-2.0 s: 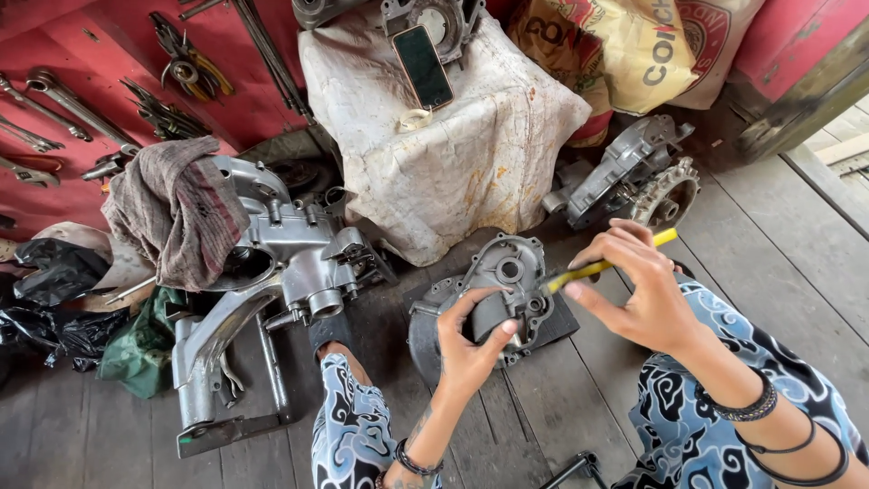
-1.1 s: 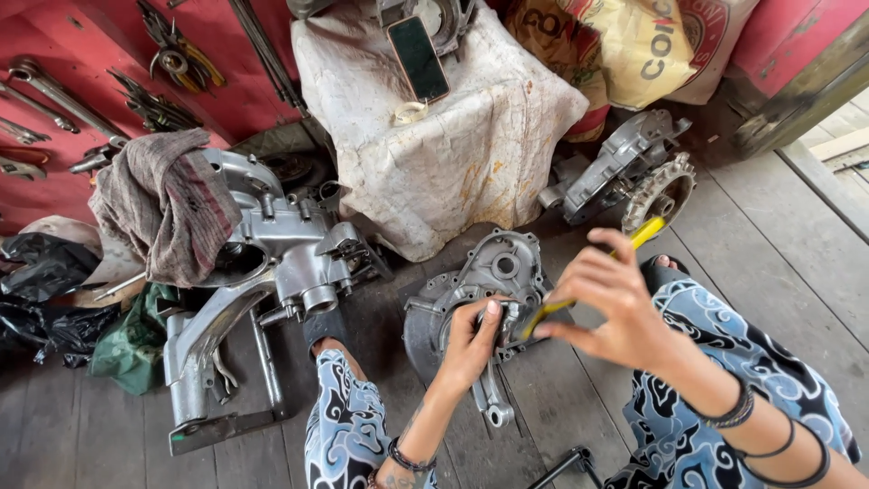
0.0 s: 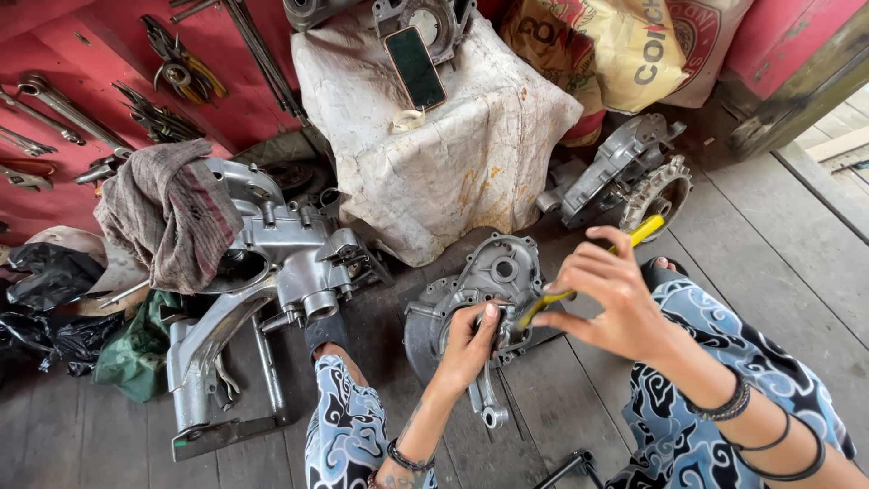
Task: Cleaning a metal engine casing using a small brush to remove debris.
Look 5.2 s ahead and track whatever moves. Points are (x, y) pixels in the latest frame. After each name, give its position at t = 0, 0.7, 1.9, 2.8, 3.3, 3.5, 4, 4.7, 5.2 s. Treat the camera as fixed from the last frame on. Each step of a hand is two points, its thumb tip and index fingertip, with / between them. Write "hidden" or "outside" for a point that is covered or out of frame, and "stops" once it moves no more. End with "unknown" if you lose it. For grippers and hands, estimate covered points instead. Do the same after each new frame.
yellow-handled small brush: (591, 273) (589, 278) (595, 278) (598, 279) (595, 281) (604, 269) (602, 271) (621, 261) (611, 263)
metal crankshaft with connecting rod: (493, 345) (493, 344) (495, 345) (495, 345) (495, 346) (495, 346) (495, 346) (497, 345) (504, 322)
left hand: (490, 302)/(516, 318) (492, 303)/(517, 314) (500, 306)/(523, 314) (498, 304)/(520, 314) (497, 305)/(520, 316) (499, 307)/(521, 316) (497, 306)/(522, 317) (500, 307)/(524, 312) (486, 300)/(501, 282)
right hand: (531, 314)/(551, 296) (531, 326)/(552, 308) (537, 331)/(557, 315) (540, 319)/(561, 304) (536, 328)/(556, 312) (538, 320)/(561, 303) (540, 318)/(561, 301) (549, 296)/(573, 282) (543, 290)/(563, 279)

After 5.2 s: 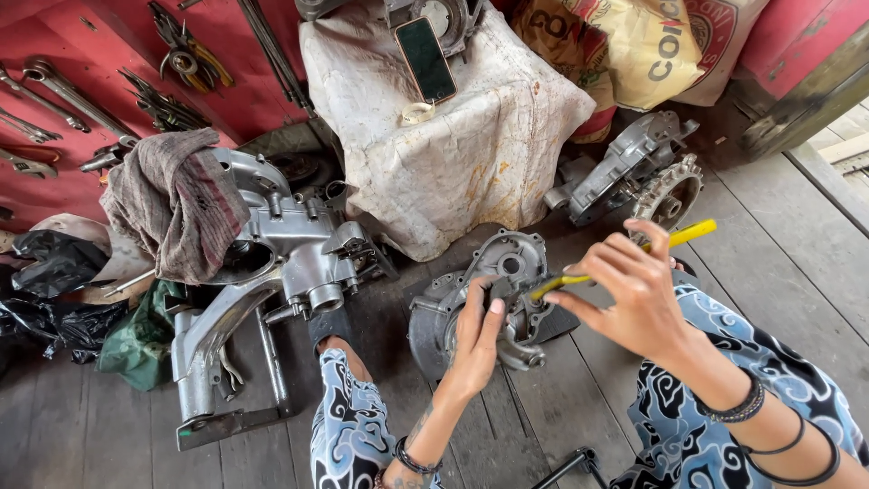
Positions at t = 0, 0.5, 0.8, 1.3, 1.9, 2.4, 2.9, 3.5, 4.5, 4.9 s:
yellow-handled small brush: (621, 262) (617, 265) (631, 258) (586, 305) (584, 306) (585, 312) (570, 326) (585, 316) (584, 317) (578, 316)
metal crankshaft with connecting rod: (509, 321) (516, 321) (519, 314) (517, 307) (514, 307) (509, 307) (488, 294) stops
left hand: (491, 299)/(507, 280) (506, 306)/(507, 281) (514, 311)/(508, 282) (523, 316)/(509, 273) (521, 318)/(509, 275) (523, 320)/(504, 279) (498, 306)/(480, 276) (507, 310)/(493, 272) (508, 312)/(495, 270) (502, 309)/(487, 272)
right hand: (550, 289)/(571, 278) (541, 294)/(567, 283) (567, 278)/(592, 264) (549, 289)/(560, 294) (545, 291)/(556, 296) (545, 296)/(558, 303) (538, 318)/(550, 323) (543, 320)/(557, 320) stops

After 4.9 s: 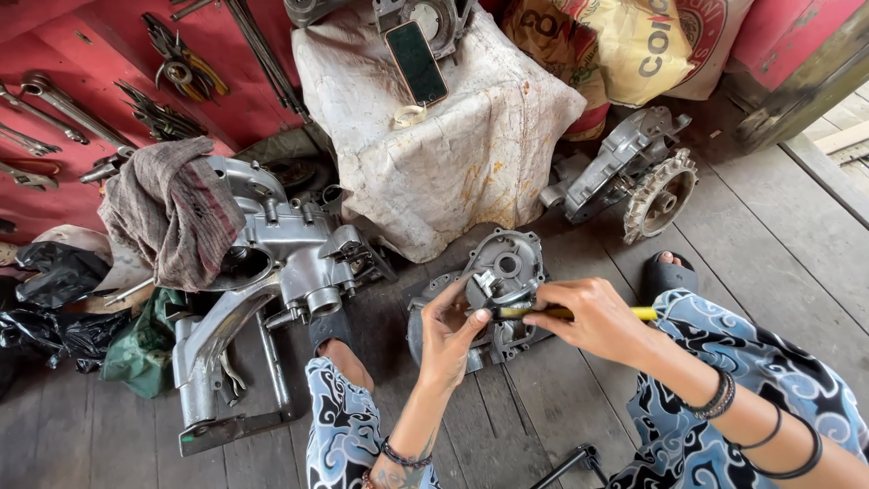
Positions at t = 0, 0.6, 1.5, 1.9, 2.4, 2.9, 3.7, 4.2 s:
yellow-handled small brush: (573, 314) (563, 316) (562, 319) (590, 289) (556, 316) (552, 348) (555, 339) (556, 309)
metal crankshaft with connecting rod: (489, 295) (489, 298) (496, 304) (484, 300) (478, 323) stops
left hand: (496, 309)/(481, 272) (500, 313)/(488, 291) (490, 296)/(494, 276) (454, 283)/(459, 257) (445, 280)/(491, 275) (452, 278)/(495, 275) (450, 280)/(496, 276) (458, 274)/(501, 279)
right hand: (534, 315)/(547, 313) (525, 315)/(536, 318) (528, 319)/(537, 318) (555, 312)/(557, 306) (530, 334)/(527, 331) (521, 354)/(520, 357) (522, 352)/(524, 359) (519, 331)/(526, 336)

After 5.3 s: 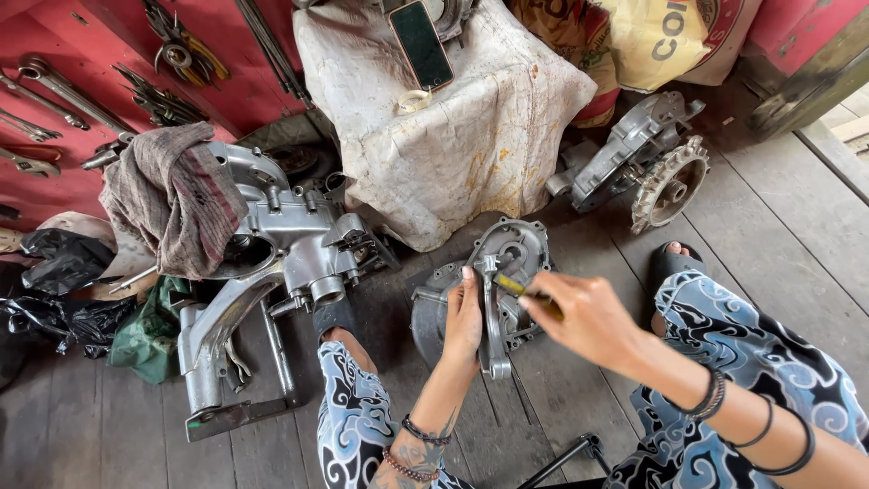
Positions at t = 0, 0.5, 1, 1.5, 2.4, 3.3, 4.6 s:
yellow-handled small brush: (546, 303) (536, 357) (542, 361) (601, 239) (599, 244) (585, 251) (577, 261)
metal crankshaft with connecting rod: (492, 312) (480, 306) (475, 305) (507, 328) (507, 328) (507, 301) (498, 286)
left hand: (465, 271)/(478, 291) (456, 260)/(477, 286) (457, 253)/(475, 280) (503, 278)/(523, 310) (504, 279)/(517, 321) (486, 270)/(503, 276) (513, 284)/(493, 266)
right hand: (530, 298)/(533, 301) (509, 326)/(510, 325) (513, 327)/(511, 329) (536, 288)/(558, 268) (529, 299)/(555, 274) (520, 283)/(534, 272) (539, 262)/(536, 263)

